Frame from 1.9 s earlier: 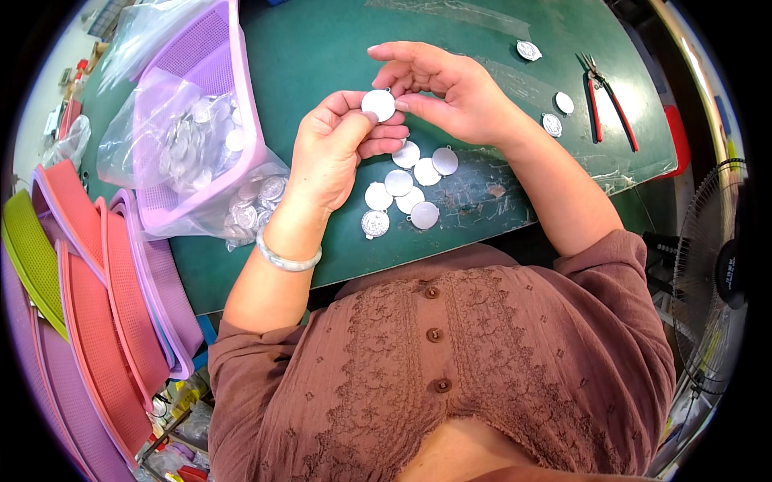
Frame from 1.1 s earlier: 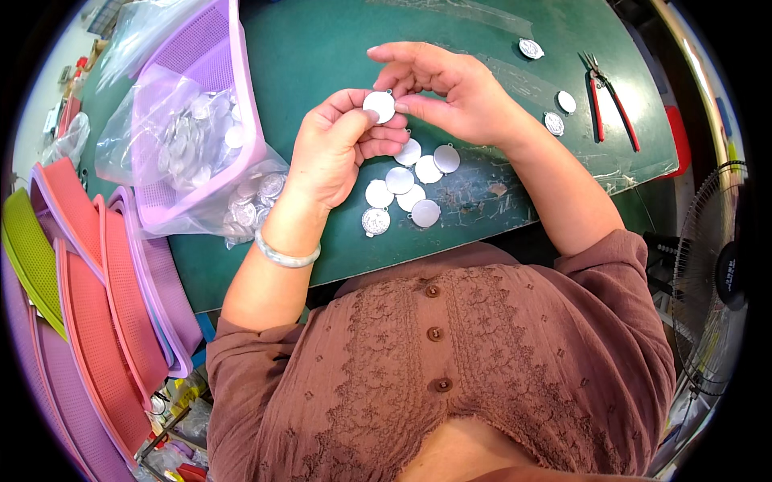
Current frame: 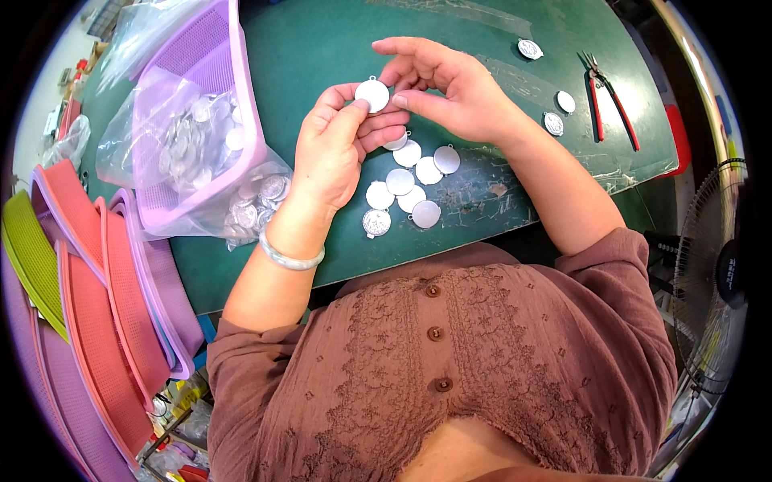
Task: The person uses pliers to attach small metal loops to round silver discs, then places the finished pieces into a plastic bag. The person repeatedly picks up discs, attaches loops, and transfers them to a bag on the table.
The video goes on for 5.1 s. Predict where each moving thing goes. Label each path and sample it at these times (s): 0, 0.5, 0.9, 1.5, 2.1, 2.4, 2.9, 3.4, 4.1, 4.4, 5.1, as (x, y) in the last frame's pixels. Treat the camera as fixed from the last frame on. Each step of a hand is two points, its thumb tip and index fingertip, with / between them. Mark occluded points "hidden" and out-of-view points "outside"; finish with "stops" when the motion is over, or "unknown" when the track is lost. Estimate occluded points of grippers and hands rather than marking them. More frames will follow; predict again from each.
round silver disc: (372, 96) (383, 102) (387, 102) (345, 96) (360, 124) (370, 134) stops
round silver disc: (396, 139) (396, 139) (396, 139) (396, 139) (397, 119) (393, 116) (388, 115) (386, 113) (389, 111) stops
left hand: (362, 96)/(377, 92) (366, 100)/(382, 105) (373, 102)/(384, 108) (347, 91)/(348, 92) (364, 106)/(368, 98) (377, 117)/(380, 107) (377, 113)/(379, 112) (374, 113)/(377, 112) (372, 116)/(381, 113) (374, 117)/(382, 112) (379, 114)/(386, 111)
right hand: (404, 96)/(377, 52) (403, 96)/(381, 59) (394, 103)/(374, 67) (408, 140)/(367, 90) (411, 125)/(365, 63) (411, 123)/(368, 54) (410, 116)/(373, 48) (408, 117)/(369, 54) (407, 110)/(371, 56) unknown

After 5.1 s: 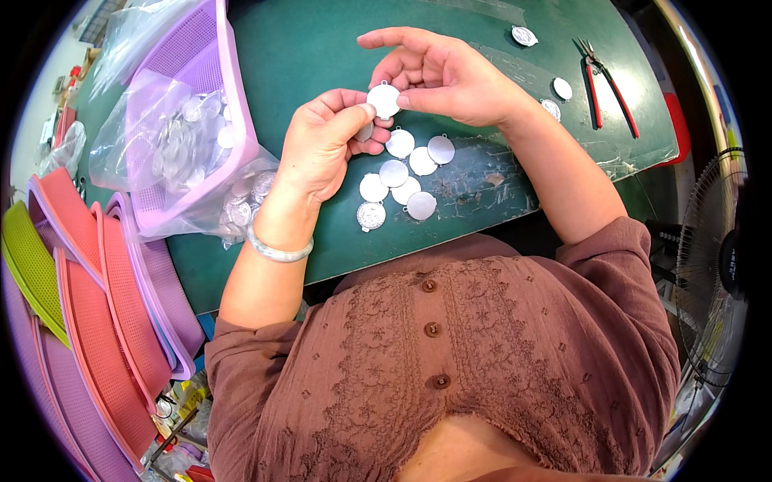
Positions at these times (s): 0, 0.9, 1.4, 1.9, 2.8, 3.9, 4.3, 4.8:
round silver disc: (363, 130) (367, 137) (356, 125) (346, 124) (328, 123) hidden hidden (368, 151)
round silver disc: (384, 100) (391, 112) (371, 83) (376, 84) (334, 98) (347, 164) hidden hidden
round silver disc: (440, 149) (440, 149) (440, 149) (440, 149) (440, 149) (422, 147) (426, 156) (395, 111)
left hand: (369, 106)/(377, 102) (375, 105)/(386, 117) (359, 91)/(370, 95) (365, 93)/(376, 97) (316, 88)/(328, 88) (354, 164)/(360, 154) (393, 142)/(387, 135) (384, 117)/(384, 115)
right hand: (400, 100)/(362, 48) (400, 93)/(358, 54) (390, 90)/(368, 40) (390, 92)/(369, 41) (448, 109)/(406, 73) (430, 159)/(375, 117) (435, 164)/(382, 111) (425, 112)/(404, 66)

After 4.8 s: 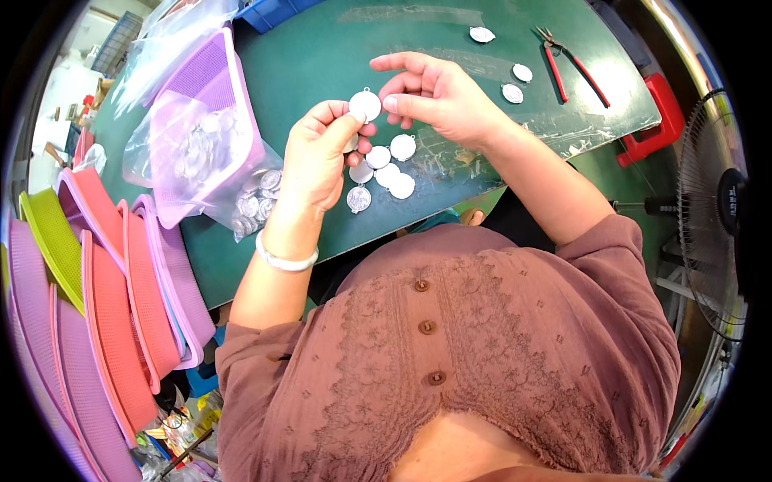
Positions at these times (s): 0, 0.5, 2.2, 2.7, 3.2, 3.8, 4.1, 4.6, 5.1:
right hand: (389, 104)/(373, 72) (387, 106)/(369, 74) (390, 104)/(371, 78) (390, 105)/(372, 81) (385, 123)/(365, 72) (387, 122)/(368, 69) (388, 122)/(370, 61) (387, 121)/(373, 52) (386, 126)/(370, 53)

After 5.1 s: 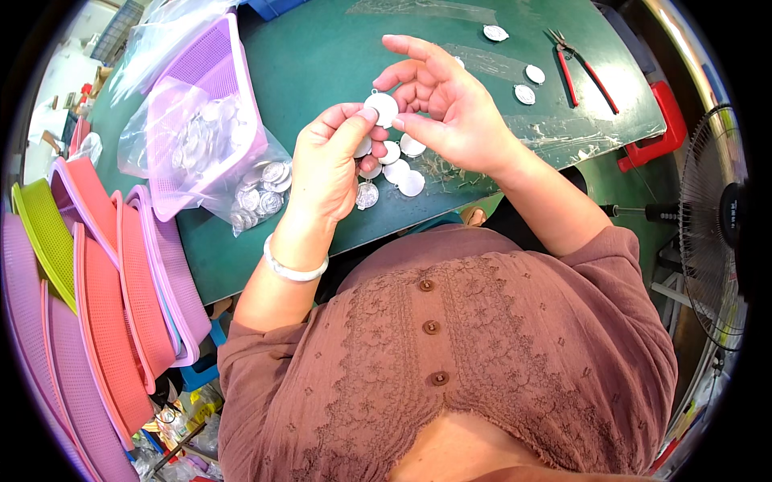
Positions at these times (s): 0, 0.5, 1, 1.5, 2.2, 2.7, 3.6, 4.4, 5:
round silver disc: (362, 146) (363, 146) (365, 145) (356, 162) (338, 165) (326, 168) hidden hidden hidden
round silver disc: hidden (368, 111) (365, 113) (365, 143) (362, 147) (331, 156) hidden hidden hidden
round silver disc: (381, 110) (381, 114) (378, 115) (374, 113) (378, 112) (331, 140) (365, 146) hidden hidden
left hand: (368, 110)/(374, 113) (370, 104)/(374, 116) (366, 105)/(377, 115) (352, 105)/(383, 115) (362, 113)/(375, 114) (325, 124)/(338, 121) (339, 109)/(376, 112) (104, 104)/(107, 98) (202, 113)/(212, 115)
right hand: (399, 121)/(387, 44) (398, 124)/(382, 49) (396, 126)/(375, 53) (394, 127)/(371, 54) (397, 122)/(383, 54) (424, 143)/(390, 112) (377, 155)/(349, 101) (407, 174)/(380, 152) (407, 171)/(382, 149)

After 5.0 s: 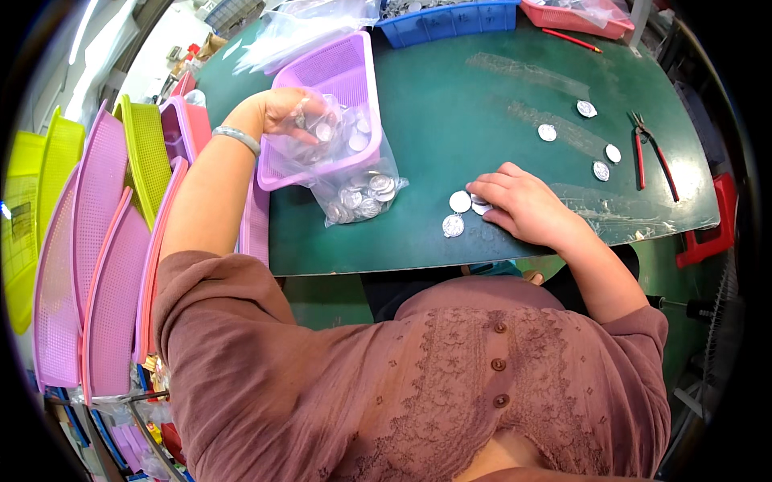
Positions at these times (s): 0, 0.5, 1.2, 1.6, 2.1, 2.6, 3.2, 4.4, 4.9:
left hand: (329, 111)/(335, 116) (317, 75)/(330, 109) (295, 150)/(317, 117) (308, 141)/(314, 111) (318, 144)/(328, 121) (315, 144)/(323, 113) (298, 130)/(298, 117) (319, 137)/(323, 110) (328, 137)/(336, 109)

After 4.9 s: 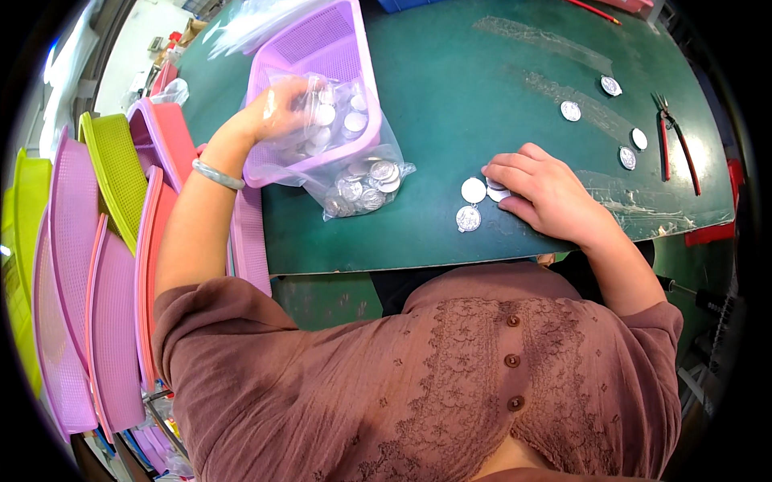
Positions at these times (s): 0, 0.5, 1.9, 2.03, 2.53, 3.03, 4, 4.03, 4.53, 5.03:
left hand: (319, 120)/(326, 86) (322, 118)/(320, 93) (328, 125)/(317, 119) (326, 124)/(317, 117) (276, 87)/(282, 87) (281, 88)/(292, 78) (319, 101)/(317, 101) (309, 97)/(309, 98) (280, 98)/(294, 91) (299, 105)/(301, 109)

